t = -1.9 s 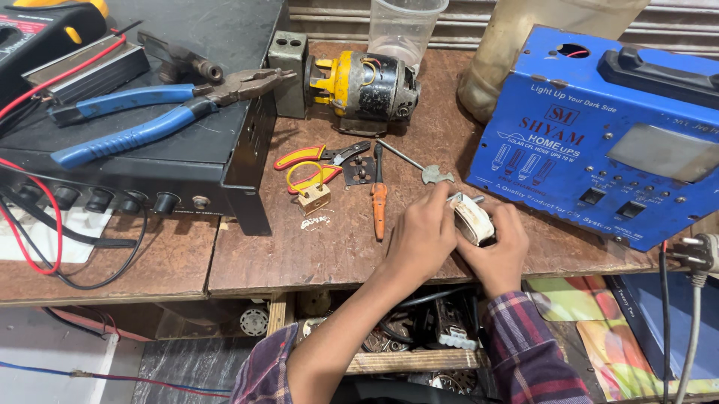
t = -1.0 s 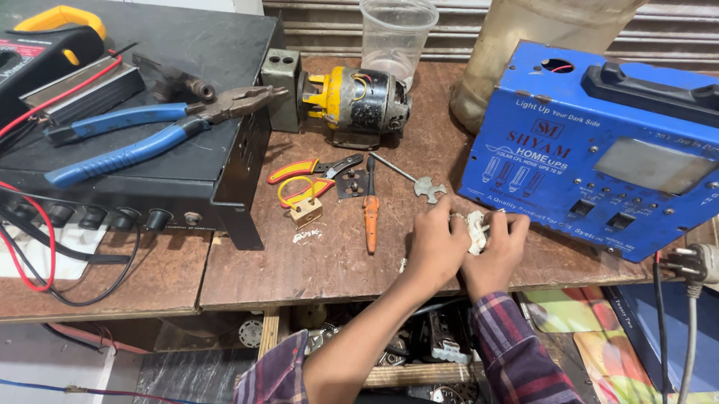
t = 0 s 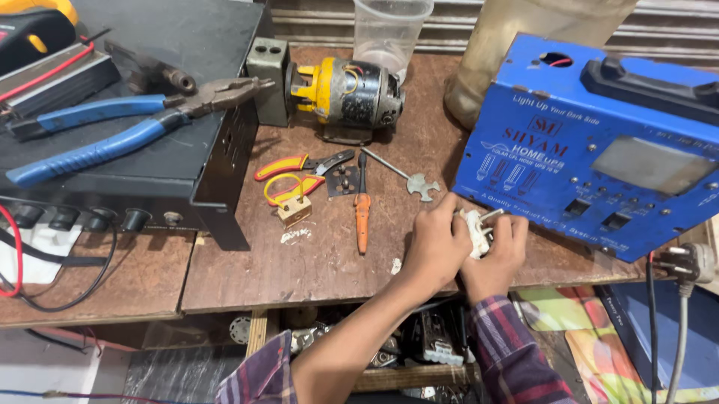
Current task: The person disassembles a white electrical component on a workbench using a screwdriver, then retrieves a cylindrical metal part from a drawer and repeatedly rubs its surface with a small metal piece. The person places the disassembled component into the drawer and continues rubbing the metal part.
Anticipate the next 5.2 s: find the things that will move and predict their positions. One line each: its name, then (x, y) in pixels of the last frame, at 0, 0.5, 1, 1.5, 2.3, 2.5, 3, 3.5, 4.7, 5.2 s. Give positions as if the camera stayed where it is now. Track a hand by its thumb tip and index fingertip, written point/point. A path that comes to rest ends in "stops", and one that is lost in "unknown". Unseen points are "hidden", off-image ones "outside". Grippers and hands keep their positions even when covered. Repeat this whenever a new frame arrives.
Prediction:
white electrical plug: (476, 232) (474, 234) (477, 231) (476, 233) (462, 235) (461, 234) (459, 235) (466, 234) (466, 237) (456, 231)
left hand: (463, 214)/(463, 201) (456, 222)/(456, 211) (459, 225)/(458, 215) (458, 215)/(456, 209) (445, 236)/(444, 233) (438, 224)/(436, 223) (442, 232)/(444, 225) (451, 241)/(451, 236) (451, 226)/(463, 216) (415, 234)/(424, 217)
right hand: (461, 231)/(485, 227) (462, 228)/(483, 227) (464, 226)/(488, 227) (461, 232)/(484, 225) (452, 236)/(471, 227) (450, 233)/(473, 228) (448, 236)/(472, 229) (455, 242)/(472, 229) (454, 231)/(473, 226) (439, 238)/(456, 214)

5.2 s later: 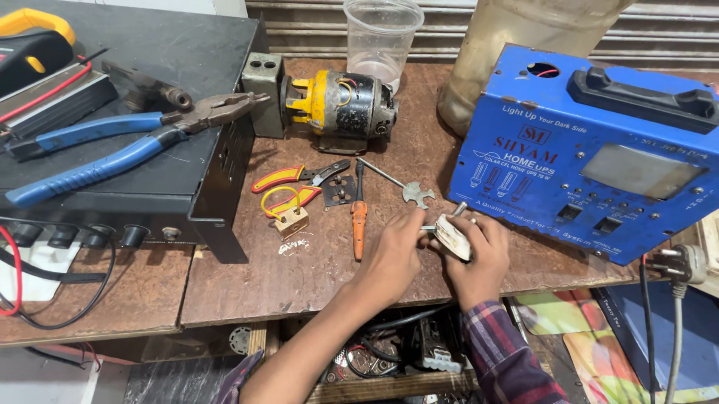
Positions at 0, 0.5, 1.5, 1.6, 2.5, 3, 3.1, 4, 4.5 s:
left hand: (413, 240)/(421, 224) (438, 252)/(455, 237) (406, 237)/(414, 215) (411, 239)/(417, 220) (434, 244)/(437, 233) (429, 235)/(428, 232) (432, 242)/(431, 237) (427, 239)/(426, 233) (431, 242)/(436, 229)

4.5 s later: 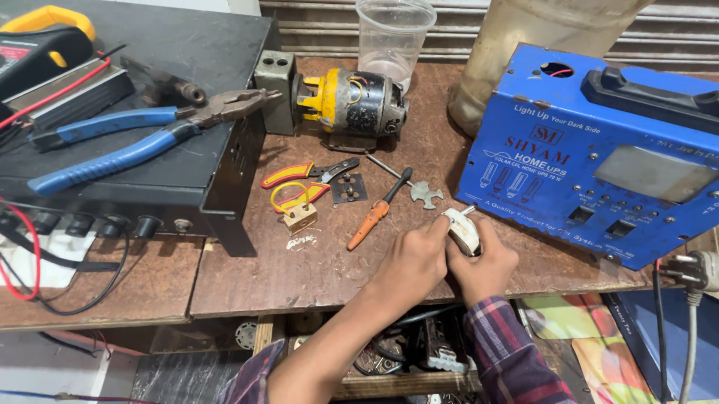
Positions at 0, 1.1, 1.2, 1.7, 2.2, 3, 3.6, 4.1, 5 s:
white electrical plug: (462, 230) (466, 234) (467, 233) (466, 234) (465, 234) (469, 234) (482, 235) (479, 240) (446, 222)
left hand: (439, 243)/(444, 230) (437, 230)/(433, 225) (445, 241)/(446, 233) (439, 240)/(439, 232) (433, 234)/(428, 221) (440, 235)/(439, 226) (425, 231)/(423, 199) (467, 236)/(465, 206) (424, 222)/(431, 196)
right hand: (451, 238)/(467, 221) (453, 238)/(471, 222) (455, 239)/(472, 222) (453, 240)/(470, 223) (450, 238)/(470, 223) (454, 237)/(473, 225) (466, 235)/(487, 224) (472, 238)/(491, 203) (470, 256)/(512, 211)

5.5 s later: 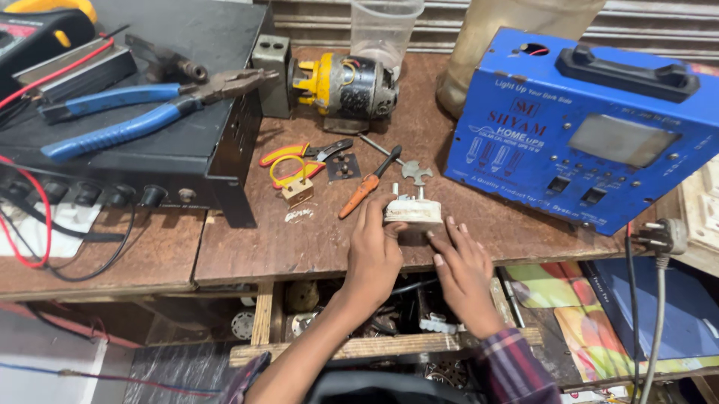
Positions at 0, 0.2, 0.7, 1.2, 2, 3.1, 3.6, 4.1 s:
white electrical plug: (412, 214) (400, 241) (339, 315) hidden hidden (301, 329) stops
black-handled soldering iron: hidden hidden hidden hidden hidden (432, 309) (429, 293) (401, 297)
left hand: (389, 224)/(393, 195) (381, 254)/(378, 225) (328, 330)/(329, 298) (309, 329)/(310, 310) (350, 312)/(350, 311) (377, 279)/(374, 258) (364, 254)/(353, 231) (341, 241)/(332, 226)
right hand: (437, 258)/(432, 235) (430, 291)/(433, 239) (432, 347)/(431, 235) (429, 340)/(435, 246) (498, 299)/(499, 295) (431, 308)/(430, 303) (443, 321)/(434, 310) (436, 324)/(430, 305)

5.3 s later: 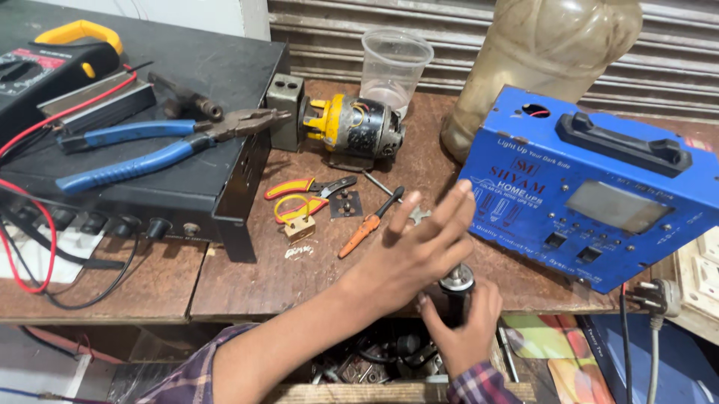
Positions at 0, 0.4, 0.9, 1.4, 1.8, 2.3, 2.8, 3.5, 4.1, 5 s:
flat metal spanner key with rod: (402, 202) (402, 202) (402, 202) (399, 188) (422, 182) (404, 153) (450, 199) (468, 216) hidden hidden
black-handled soldering iron: (455, 281) (458, 264) (454, 271) (451, 268) (444, 269) (443, 276) (448, 282) (448, 279) (451, 281) (453, 284)
left hand: (446, 247)/(451, 238) (407, 208)/(430, 173) (423, 237)/(421, 209) (416, 238)/(425, 214) (400, 205)/(400, 182) (360, 134)/(375, 107) (413, 185)/(449, 152) (418, 209)/(443, 188) (418, 208)/(438, 187) (426, 213)/(459, 194)
right hand: (428, 298)/(461, 284) (426, 277)/(439, 259) (429, 280)/(435, 269) (426, 280)/(441, 274) (421, 283)/(430, 267) (424, 286)/(431, 279) (428, 288)/(434, 275) (424, 288)/(435, 276) (426, 289)/(438, 278) (428, 291)/(438, 284)

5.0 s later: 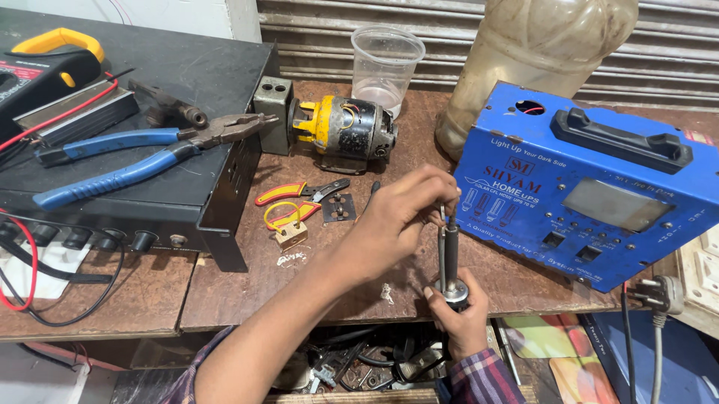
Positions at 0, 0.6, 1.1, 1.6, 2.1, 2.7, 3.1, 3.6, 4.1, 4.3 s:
flat metal spanner key with rod: (442, 236) (446, 236) (451, 241) (448, 274) (475, 233) (465, 238) (466, 239) (486, 240) (502, 241) (501, 237)
left hand: (421, 214)/(455, 194) (457, 218)/(456, 196) (443, 227)/(482, 195) (449, 232)/(455, 201) (470, 232)/(500, 192) (454, 223)/(486, 191) (467, 235)/(495, 202) (478, 230)/(521, 198) (497, 230)/(547, 201) (500, 228)/(536, 199)

